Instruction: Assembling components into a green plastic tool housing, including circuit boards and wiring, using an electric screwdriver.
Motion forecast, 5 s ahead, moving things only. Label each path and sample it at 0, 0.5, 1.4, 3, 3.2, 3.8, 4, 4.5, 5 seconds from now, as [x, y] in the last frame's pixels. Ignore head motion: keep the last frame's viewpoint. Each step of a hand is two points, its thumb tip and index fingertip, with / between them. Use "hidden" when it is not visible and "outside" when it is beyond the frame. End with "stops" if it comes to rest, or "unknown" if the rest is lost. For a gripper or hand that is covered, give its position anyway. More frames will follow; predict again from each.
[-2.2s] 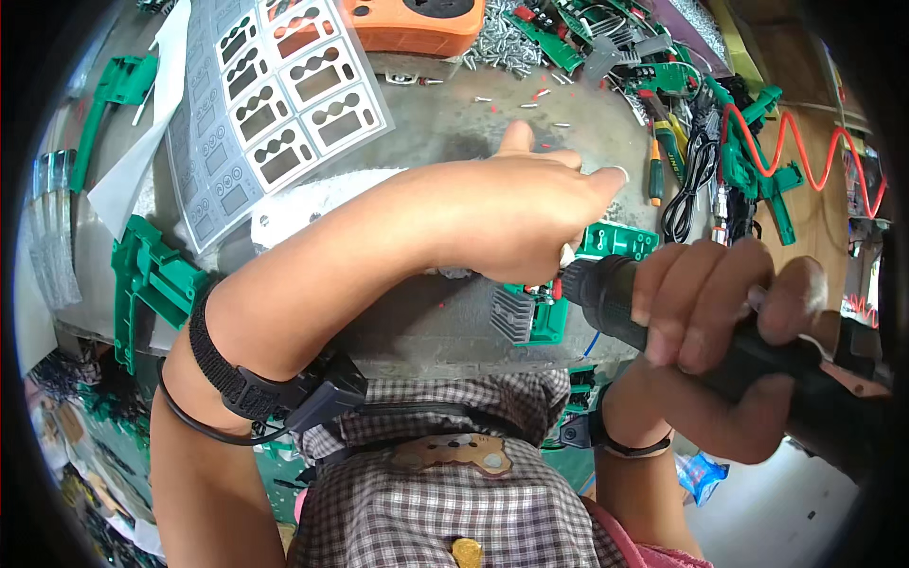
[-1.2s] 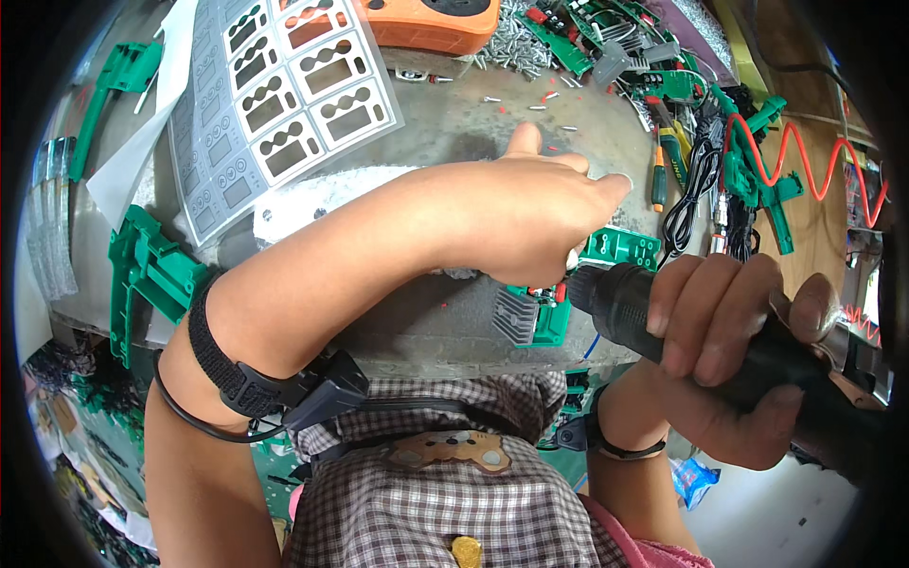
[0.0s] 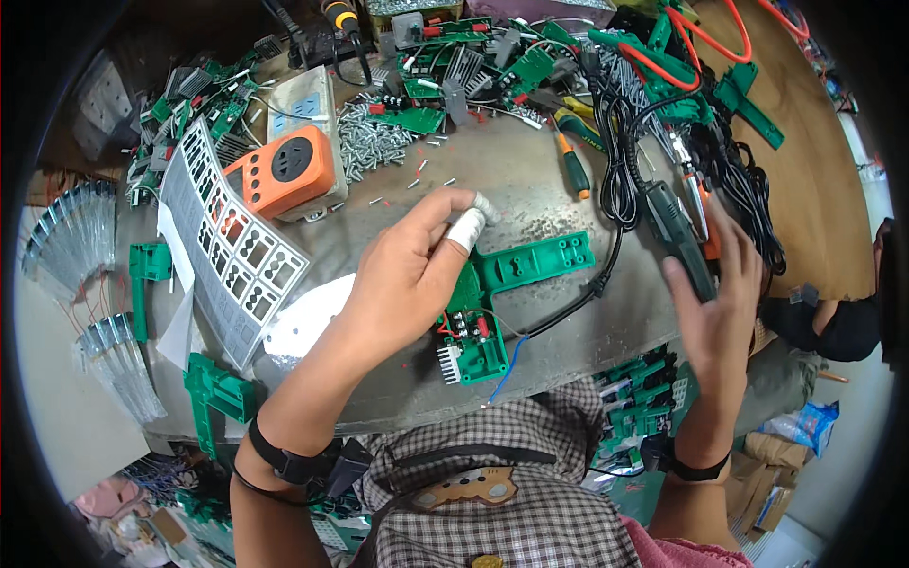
green tool housing with circuit board and heating plate: [472, 301] [471, 299] [468, 304] [473, 317] [475, 321] [478, 324] [471, 322] [474, 315] [477, 315]
black bundled power cord: [621, 177] [619, 178] [603, 152] [575, 175] [579, 179] [589, 183] [592, 187] [597, 189] [600, 196]
left hand: [474, 238]/[477, 220] [456, 275]/[465, 252] [457, 263]/[457, 243] [442, 319]/[458, 296] [441, 321]/[458, 299] [444, 326]/[466, 299] [436, 330]/[466, 295] [426, 336]/[463, 276] [421, 343]/[466, 285]
right hand: [671, 276]/[704, 215] [521, 328]/[521, 310] [551, 276]/[556, 242] [496, 302]/[496, 309] [498, 304]/[505, 301] [496, 326]/[502, 318] [489, 329]/[506, 320] [486, 336]/[492, 320] [519, 328]/[531, 316]

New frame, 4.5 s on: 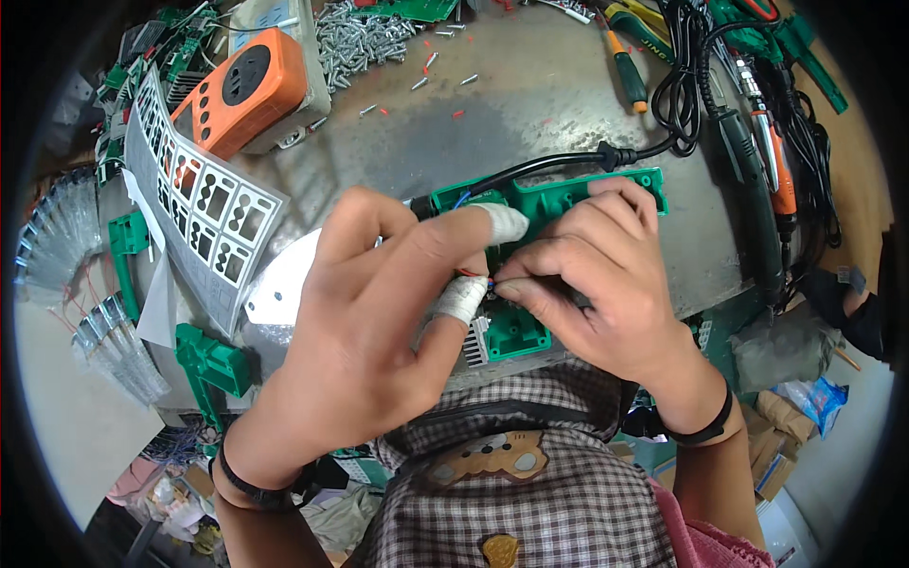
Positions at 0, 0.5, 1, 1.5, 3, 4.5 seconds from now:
black electric screwdriver: [750, 193] [750, 193] [750, 193] [807, 246] outside [735, 395]
green tool housing with circuit board and heating plate: [504, 263] [512, 261] [504, 258] [500, 265] [491, 282] [502, 300]
black bundled power cord: [682, 97] [684, 110] [683, 110] [668, 96] [658, 67] hidden
left hand: [437, 291]/[487, 208] [430, 301]/[492, 220] [422, 304]/[472, 229] [434, 307]/[478, 228] [450, 289]/[477, 214] [428, 286]/[487, 224]
right hand: [518, 285]/[528, 266] [562, 276]/[579, 261] [761, 201]/[773, 178] [814, 238]/[800, 189] unknown

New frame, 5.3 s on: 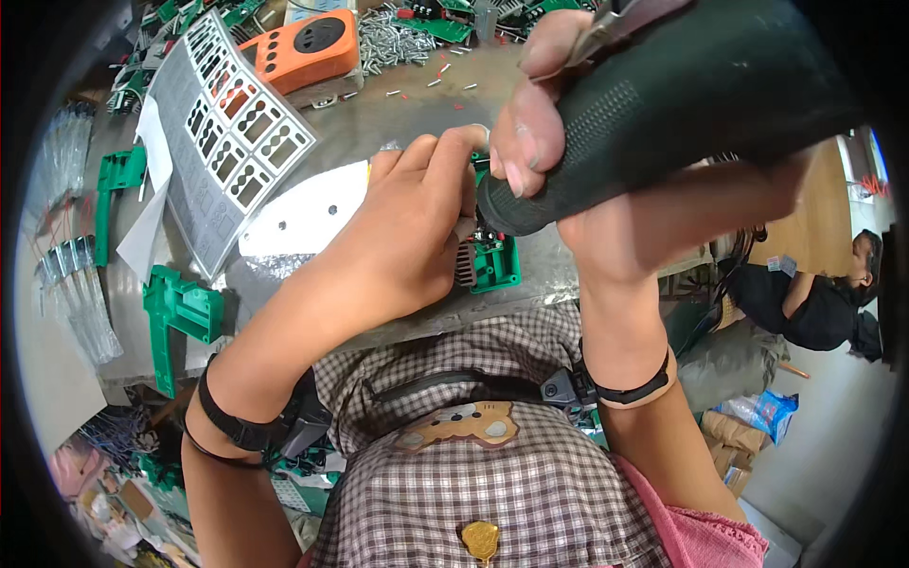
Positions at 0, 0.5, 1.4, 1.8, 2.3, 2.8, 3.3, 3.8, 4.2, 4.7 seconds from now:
black electric screwdriver: [668, 114] [705, 139] [683, 181] [678, 190] stops
green tool housing with circuit board and heating plate: [490, 234] [494, 222] [485, 193] [485, 201] [481, 213] [477, 214] [478, 226] [476, 222] [477, 210] [476, 223]
left hand: [437, 222]/[488, 146] [444, 223]/[487, 138] [454, 130]/[472, 124] [462, 181]/[470, 138] [444, 231]/[464, 158] [431, 208]/[467, 149] [454, 339]/[443, 255] [472, 359]/[441, 268] [479, 311]/[494, 224] [428, 244]/[400, 152]
right hand: [642, 51]/[482, 50] [797, 184]/[641, 72] [643, 186]/[635, 165] [510, 233]/[474, 209] [509, 242]/[492, 227] [505, 232]/[502, 219] [467, 206]/[477, 187] [470, 194]/[470, 182] [479, 192]/[470, 180] [489, 210]/[490, 196]

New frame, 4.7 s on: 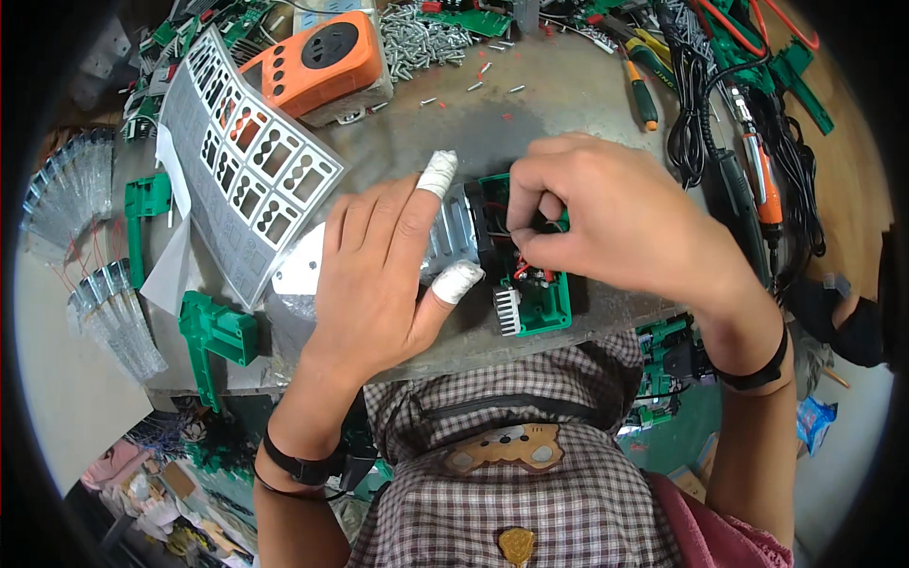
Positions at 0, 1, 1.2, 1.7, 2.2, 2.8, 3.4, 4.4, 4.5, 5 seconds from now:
green tool housing with circuit board and heating plate: [525, 258] [523, 248] [528, 240] [519, 240] [523, 244] [526, 248] [528, 252] [533, 245] [533, 247] [539, 251]
green housing cover half: [212, 332] [212, 332] [212, 332] [212, 332] [212, 332] [193, 360] [343, 90] [811, 188] [793, 210] [775, 192]
black bundled power cord: [690, 135] [690, 135] [690, 135] [713, 109] [706, 105] hidden hidden [696, 104] stops
left hand: [473, 275]/[437, 173] [471, 269]/[435, 168] [475, 269]/[443, 166] [516, 281]/[546, 200] [495, 240]/[551, 208] [560, 223]/[563, 198] [518, 227]/[564, 208] [503, 243]/[557, 217] [515, 245]/[554, 219] [514, 241]/[563, 218]
right hand: [540, 236]/[541, 220] [582, 273]/[546, 260] [573, 276]/[543, 271] [682, 222]/[684, 187] [680, 205]/[667, 180] [241, 389]/[199, 393] [432, 21]/[408, 12] [728, 210]/[732, 158] [702, 226]/[712, 170] [685, 215]/[687, 151]

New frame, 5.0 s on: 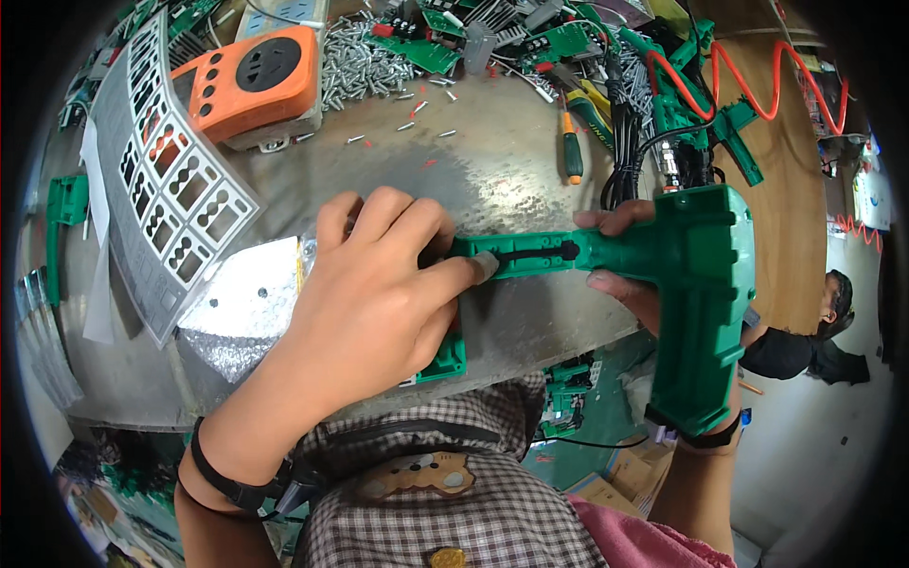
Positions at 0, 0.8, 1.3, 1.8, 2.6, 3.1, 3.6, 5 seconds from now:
green tool housing with circuit board and heating plate: [449, 301] [412, 318] [383, 263] [394, 294] [394, 294] [394, 294] [383, 290] [409, 326]
green housing cover half: [689, 263] [454, 272] [433, 220] [437, 266] [437, 266] [437, 266] [420, 266] [423, 319]
left hand: [426, 292]/[475, 272] [373, 379]/[444, 297] [523, 337]/[542, 228] [349, 167]/[374, 127] [339, 213]/[347, 155] [324, 212]/[322, 153] [387, 396]/[429, 368] [527, 234]/[557, 207]
right hand: [595, 273]/[607, 215] [510, 211]/[527, 244] [505, 215]/[516, 214] [452, 135]/[453, 122] [453, 222]/[408, 169] [450, 166]/[428, 147] [477, 327]/[470, 308] [549, 283]/[552, 267]

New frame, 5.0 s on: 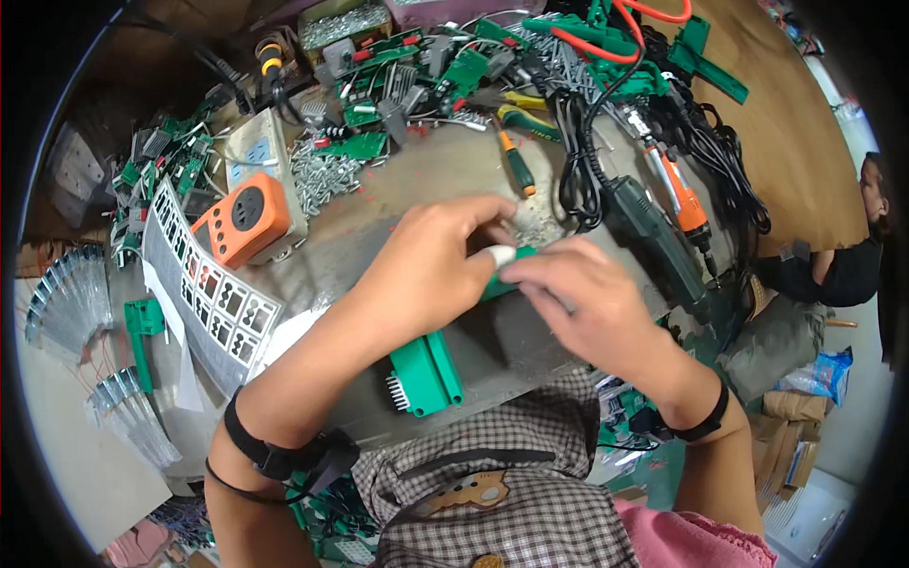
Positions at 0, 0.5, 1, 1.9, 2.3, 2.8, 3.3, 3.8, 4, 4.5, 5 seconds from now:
black electric screwdriver: [659, 239] [659, 239] [659, 239] [659, 239] [659, 239] [659, 239] [719, 248] [603, 208] [585, 201] [602, 182] [668, 238]
green tool housing with circuit board and heating plate: [403, 362] [428, 385] [412, 381] [393, 352] [389, 364] [388, 363] [392, 374] [381, 303] [385, 306] [385, 312] [395, 279]
green housing cover half: [423, 355] [502, 285] [471, 276] [428, 306] [421, 330] [437, 312] [431, 312] [438, 341] [449, 336] [450, 333] [475, 340]
long silver screw: hidden hidden hidden [458, 309] [443, 311] [432, 319] hidden hidden hidden hidden hidden
left hand: [490, 260]/[512, 225] [504, 311]/[531, 230] [467, 305]/[475, 228] [416, 245]/[436, 188] [417, 270]/[446, 221] [427, 279]/[467, 245] [435, 297]/[451, 252] [501, 286]/[492, 207] [507, 292]/[492, 214] [507, 289]/[486, 210] [522, 258]/[497, 180]
right hand: [528, 296]/[512, 282] [611, 147]/[616, 141] [597, 125]/[593, 117] [495, 317]/[477, 297] [463, 317]/[450, 279] [461, 392]/[453, 311] [707, 245]/[715, 220] [710, 208]/[635, 162] [651, 201]/[601, 169] [700, 148]/[641, 133] [874, 232]/[798, 141]

